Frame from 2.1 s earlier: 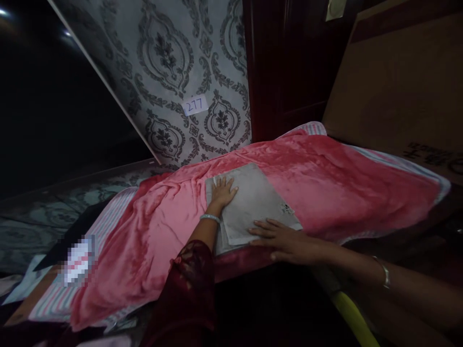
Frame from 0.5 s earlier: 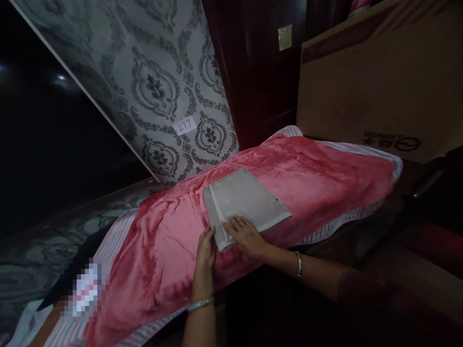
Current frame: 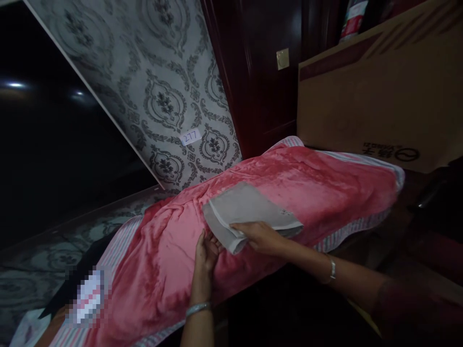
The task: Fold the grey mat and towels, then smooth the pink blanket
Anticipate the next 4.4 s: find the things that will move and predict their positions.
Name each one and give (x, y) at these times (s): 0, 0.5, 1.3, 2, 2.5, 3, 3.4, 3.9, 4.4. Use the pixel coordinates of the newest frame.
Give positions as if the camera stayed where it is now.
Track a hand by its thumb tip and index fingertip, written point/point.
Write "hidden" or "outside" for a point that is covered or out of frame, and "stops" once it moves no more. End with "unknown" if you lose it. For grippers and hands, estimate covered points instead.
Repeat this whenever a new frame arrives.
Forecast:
folded grey mat: (248, 213) (282, 251) (238, 193) (246, 229) stops
left hand: (208, 228)/(216, 228) (217, 224)/(226, 227) (193, 204)/(182, 190) (210, 237)/(205, 232) (206, 243)/(206, 237) (205, 243)/(202, 238) (218, 219)/(213, 209) (221, 222)/(216, 212) (225, 224)/(217, 214)
right hand: (250, 239)/(227, 226) (327, 264)/(299, 257) (282, 181)/(272, 177) (252, 213)/(246, 200) (251, 222)/(247, 211) (251, 221)/(247, 211) (220, 215)/(217, 206) (248, 205)/(246, 195) (267, 215)/(263, 204)

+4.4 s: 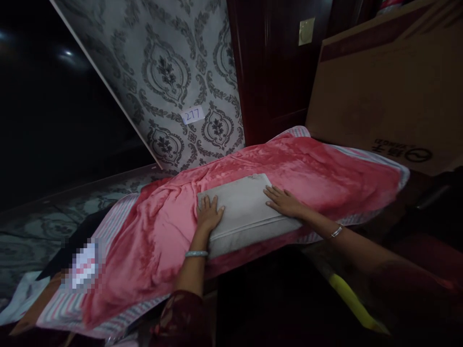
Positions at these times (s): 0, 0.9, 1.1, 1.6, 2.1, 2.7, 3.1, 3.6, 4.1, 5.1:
folded grey mat: (246, 211) (244, 211) (244, 211) (239, 185) (243, 207) (243, 204) (243, 204) (245, 205) (245, 204) (242, 215)
left hand: (222, 208)/(215, 198) (204, 256)/(211, 232) (203, 252)/(209, 233) (172, 176)/(170, 174) (205, 187)/(201, 181) (225, 195)/(218, 187) (225, 195)/(219, 187) (208, 216)/(203, 210) (207, 214)/(210, 215) (204, 212)/(202, 211)
right hand: (266, 203)/(262, 192) (293, 217)/(278, 203) (288, 214)/(276, 205) (281, 138)/(277, 144) (258, 176)/(261, 168) (240, 189)/(240, 180) (266, 186)/(265, 178) (276, 195)/(276, 187) (274, 192)/(273, 191) (271, 200)/(268, 197)

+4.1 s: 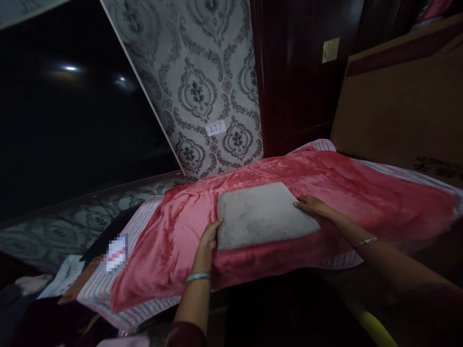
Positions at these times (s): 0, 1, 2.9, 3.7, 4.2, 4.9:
folded grey mat: (262, 214) (258, 224) (254, 233) (250, 229) stops
left hand: (224, 219)/(226, 221) (221, 217)/(219, 217) (248, 214)/(241, 203) (246, 211)/(240, 200) (228, 205)/(226, 196) (230, 209)/(225, 200)
right hand: (293, 204)/(292, 203) (289, 212)/(286, 209) (291, 230)/(290, 229) (263, 232)/(264, 216) (252, 210)/(251, 199) (247, 210)/(248, 198)

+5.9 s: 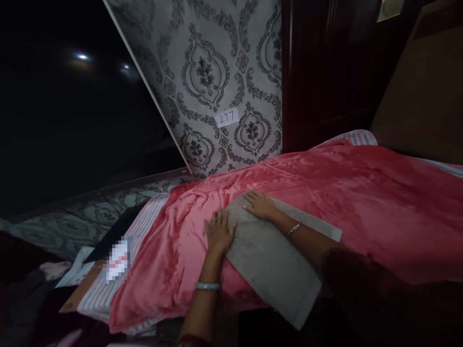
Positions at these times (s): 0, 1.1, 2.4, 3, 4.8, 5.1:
folded grey mat: (271, 251) (269, 243) (265, 234) (266, 268) (283, 221) (281, 221)
left hand: (233, 224)/(227, 211) (222, 251)/(218, 242) (263, 260)/(255, 246) (242, 294)/(238, 284) (254, 240)/(243, 221) (245, 237)/(238, 223)
right hand: (243, 206)/(243, 195) (314, 219)/(306, 206) (319, 217)/(325, 223) (302, 226)/(290, 229) (320, 239)/(308, 218) (322, 228)/(320, 207)

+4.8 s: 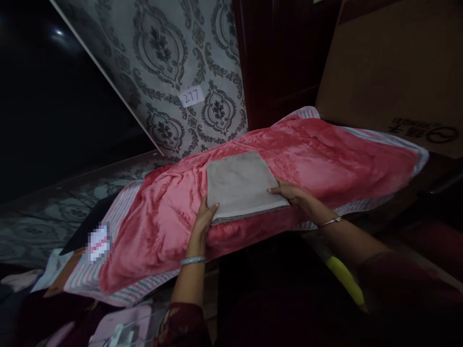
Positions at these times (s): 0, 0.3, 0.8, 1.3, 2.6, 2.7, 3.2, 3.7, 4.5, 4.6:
left hand: (221, 204)/(212, 192) (213, 203)/(208, 194) (235, 201)/(230, 190) (229, 203)/(229, 193) (225, 223)/(225, 211) (225, 222)/(227, 211) (228, 222)/(227, 210) (225, 216)/(228, 210) (243, 210)/(237, 195) (243, 210)/(237, 194)
right hand: (268, 193)/(262, 181) (270, 186)/(271, 172) (245, 196)/(243, 185) (250, 196)/(246, 186) (264, 213)/(255, 202) (264, 212)/(254, 202) (266, 210)/(256, 202) (265, 205)/(258, 201) (247, 199)/(242, 187) (245, 195)/(240, 184)

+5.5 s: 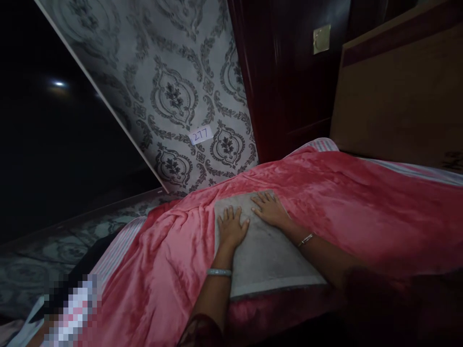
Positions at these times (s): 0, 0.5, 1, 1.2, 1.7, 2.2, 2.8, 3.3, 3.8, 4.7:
left hand: (248, 220)/(239, 207) (242, 215)/(237, 207) (238, 207)/(230, 200) (234, 207)/(229, 200) (243, 211)/(243, 202) (245, 212)/(242, 204) (239, 221)/(238, 209) (236, 219)/(237, 209) (257, 242)/(248, 223) (250, 271)/(244, 249)
right hand: (252, 208)/(251, 198) (253, 209)/(253, 199) (253, 209)/(252, 199) (253, 209)/(252, 198) (254, 211)/(250, 201) (274, 272)/(257, 255) (246, 215)/(239, 208) (264, 291)/(244, 272) (250, 217)/(244, 208) (228, 212)/(224, 203)

